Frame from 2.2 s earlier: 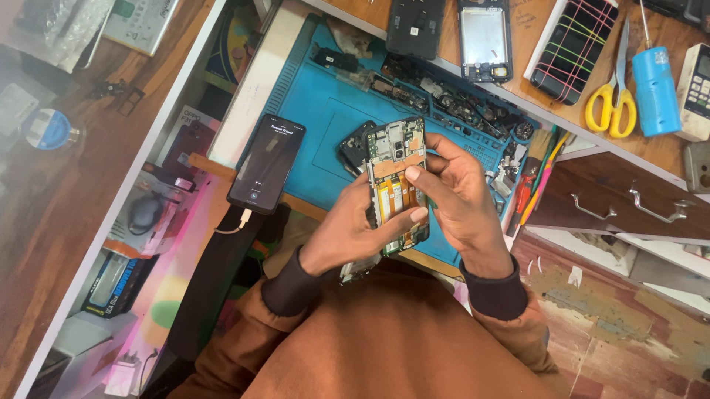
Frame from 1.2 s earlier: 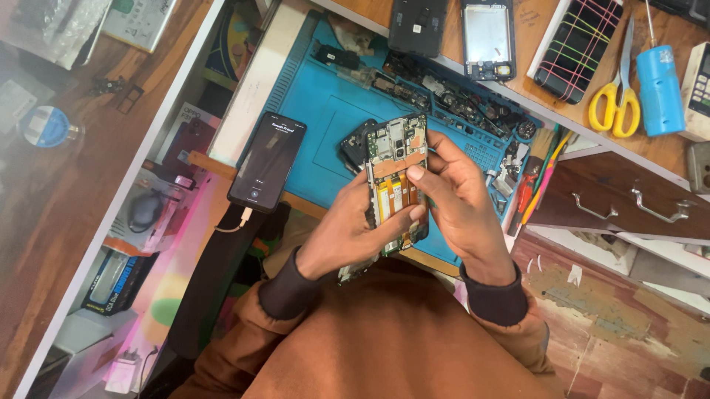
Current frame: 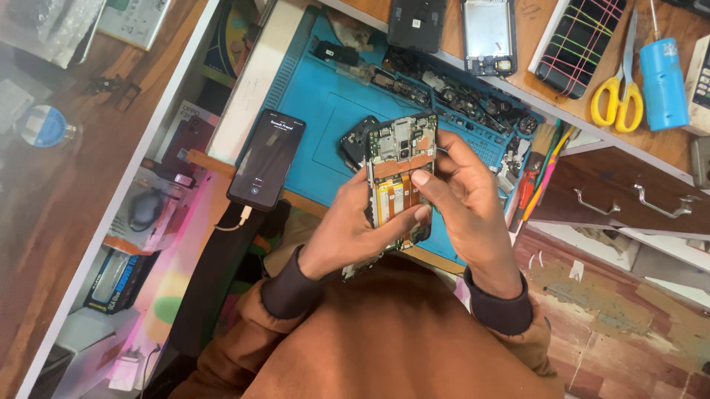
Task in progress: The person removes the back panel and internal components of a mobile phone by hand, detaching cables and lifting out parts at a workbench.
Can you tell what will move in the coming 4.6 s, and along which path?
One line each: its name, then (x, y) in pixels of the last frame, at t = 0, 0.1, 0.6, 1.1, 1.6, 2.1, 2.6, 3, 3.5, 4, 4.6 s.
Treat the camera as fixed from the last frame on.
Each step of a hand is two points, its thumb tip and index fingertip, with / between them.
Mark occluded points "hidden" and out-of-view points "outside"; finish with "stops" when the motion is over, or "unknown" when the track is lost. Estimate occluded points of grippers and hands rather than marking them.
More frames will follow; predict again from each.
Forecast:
opened phone with orange flex cables: (401, 181) (403, 182) (402, 186) (410, 197) (411, 201) (413, 204) (413, 203) (399, 177) (458, 168) (492, 167) (486, 195)
opened phone with white battery: (356, 267) (352, 269) hidden hidden hidden hidden hidden (385, 261) (417, 232) (403, 173) (435, 217)
left hand: (419, 215)/(419, 172) (423, 215)/(426, 175) (425, 225)/(426, 185) (425, 223)/(427, 192) (427, 230)/(426, 194) (425, 233)/(430, 191) (425, 232)/(427, 193) (416, 198)/(416, 165) (434, 157)/(442, 151) (420, 128)/(414, 116) (474, 167)/(490, 125)
right hand: (419, 176)/(415, 136) (420, 176)/(418, 139) (424, 181)/(420, 142) (431, 201)/(431, 157) (428, 203)/(433, 170) (430, 207)/(437, 169) (429, 205)/(433, 174) (432, 185)/(430, 136) (471, 210)/(480, 174) (529, 196)/(522, 169) (582, 153)/(503, 157)

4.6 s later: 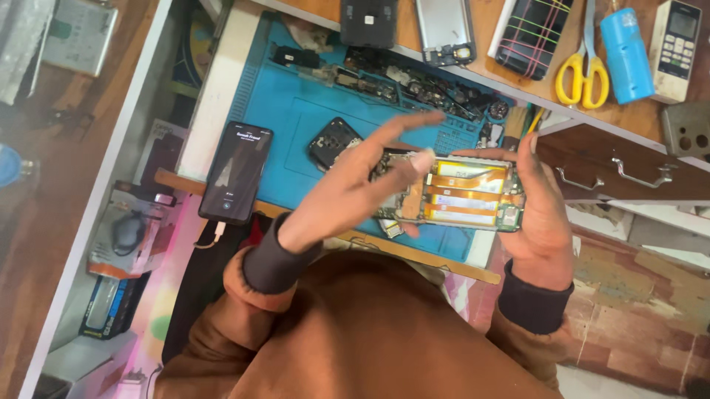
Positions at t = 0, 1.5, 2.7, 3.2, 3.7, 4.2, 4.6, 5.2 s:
opened phone with orange flex cables: (446, 191) (431, 159) (421, 155) (414, 158) (415, 156) (414, 158) (402, 156) (407, 155)
left hand: (422, 167)/(434, 121) (392, 186)/(389, 97) (380, 195)/(366, 106) (381, 181)/(359, 95) (382, 180)/(363, 83) (374, 189)/(369, 95) (372, 170)/(356, 98) (376, 174)/(364, 101)
right hand: (539, 137)/(466, 147) (411, 173)/(541, 73) (407, 169)/(513, 63) (399, 174)/(512, 69) (402, 170)/(486, 80) (398, 170)/(484, 80) (393, 170)/(483, 71) (397, 173)/(493, 78)

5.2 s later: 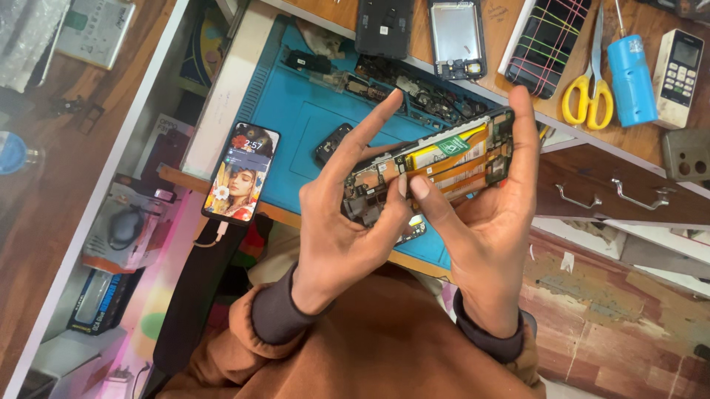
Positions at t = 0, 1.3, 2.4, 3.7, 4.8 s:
left hand: (399, 183)/(393, 110) (397, 192)/(395, 110) (391, 188)/(394, 108) (382, 188)/(377, 110) (378, 200)/(382, 118)
right hand: (419, 183)/(518, 96) (427, 179)/(529, 95) (411, 180)/(529, 92) (404, 180)/(508, 94) (403, 183)/(511, 91)

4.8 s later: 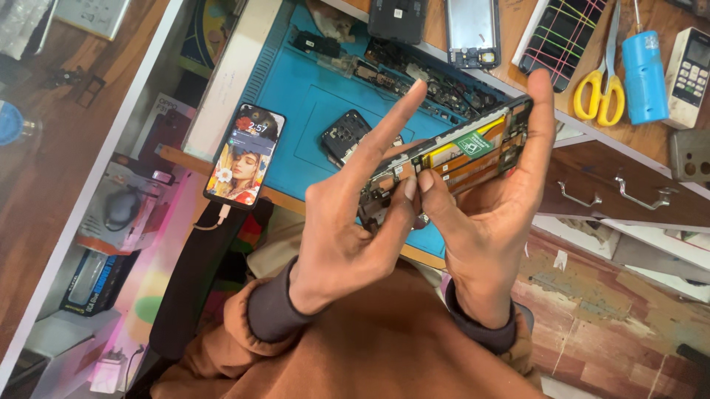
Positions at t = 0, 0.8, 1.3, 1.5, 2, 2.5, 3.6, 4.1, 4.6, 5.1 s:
opened phone with orange flex cables: (446, 161) (405, 163) (381, 129) (351, 136) (389, 155) (393, 154) (395, 155) (402, 158) (407, 165) (414, 178)
left hand: (394, 191)/(406, 104) (390, 160)/(328, 59) (375, 146)/(360, 104) (368, 154)/(361, 103) (407, 193)/(408, 129) (409, 199)/(403, 128) (406, 195)/(396, 131) (408, 202)/(406, 134) (401, 211)/(404, 148) (402, 223)/(427, 153)
right hand: (422, 175)/(540, 83) (462, 164)/(492, 105) (441, 201)/(468, 154) (414, 219)/(442, 176) (430, 176)/(450, 164) (422, 165)/(437, 156) (418, 164)/(419, 145) (425, 187)/(451, 159) (417, 222)/(458, 155) (453, 250)/(493, 248)

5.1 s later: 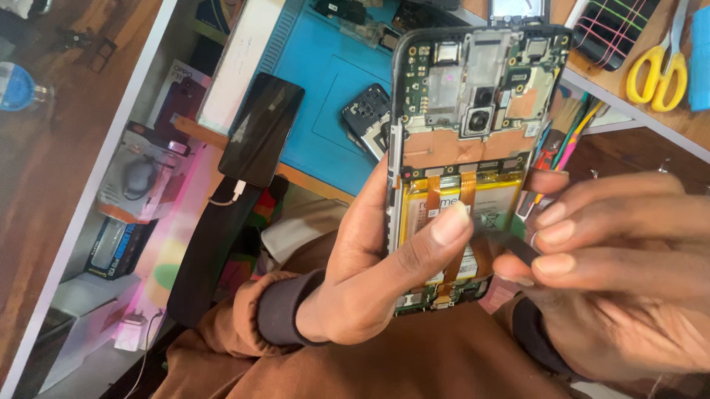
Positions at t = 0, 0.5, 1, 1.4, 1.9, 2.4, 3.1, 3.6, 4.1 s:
opened phone with orange flex cables: (464, 168) (455, 159) (459, 159) (477, 175) (483, 186) (488, 183) (479, 181) (482, 186) (476, 186)
left hand: (449, 222)/(479, 139) (484, 242)/(485, 125) (489, 245)/(489, 136) (479, 241)/(459, 135) (483, 255)/(448, 142) (492, 241)/(440, 123) (489, 231)/(455, 131) (487, 241)/(461, 134) (485, 238)/(448, 137)
right hand: (496, 251)/(548, 254) (522, 284)/(569, 208) (529, 299)/(569, 215) (551, 207)/(630, 93) (517, 190)/(543, 116) (514, 185)/(525, 128) (513, 185)/(528, 109) (510, 191)/(530, 115) (507, 200)/(530, 112)

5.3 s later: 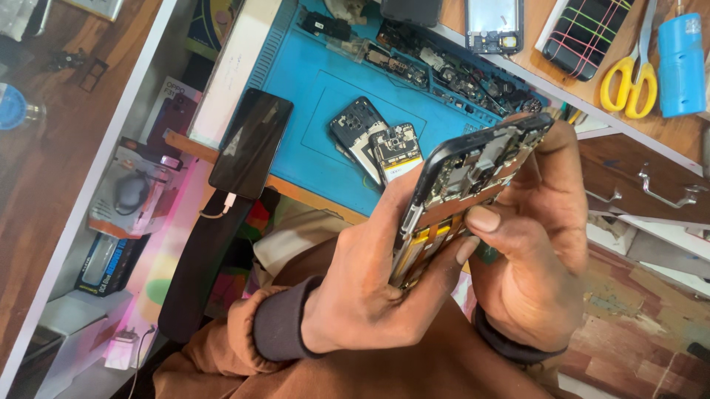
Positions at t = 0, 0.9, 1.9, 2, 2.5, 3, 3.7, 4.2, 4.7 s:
opened phone with orange flex cables: (460, 208) (465, 213) (465, 214) (467, 215) (468, 225) (462, 222) (457, 215) (455, 210) (432, 202)
left hand: (461, 254)/(442, 165) (458, 252)/(445, 154) (458, 258)/(442, 167) (459, 255)/(443, 169) (466, 257)/(459, 166) (453, 267)/(434, 171) (454, 241)/(422, 146) (436, 243)/(420, 143) (429, 226)/(394, 154)
right hand: (487, 221)/(520, 136) (492, 212)/(515, 155) (484, 223)/(521, 161) (484, 224)/(519, 163) (493, 228)/(526, 162) (480, 224)/(511, 163) (472, 223)/(507, 159) (467, 223)/(497, 158) (452, 215)/(469, 151)

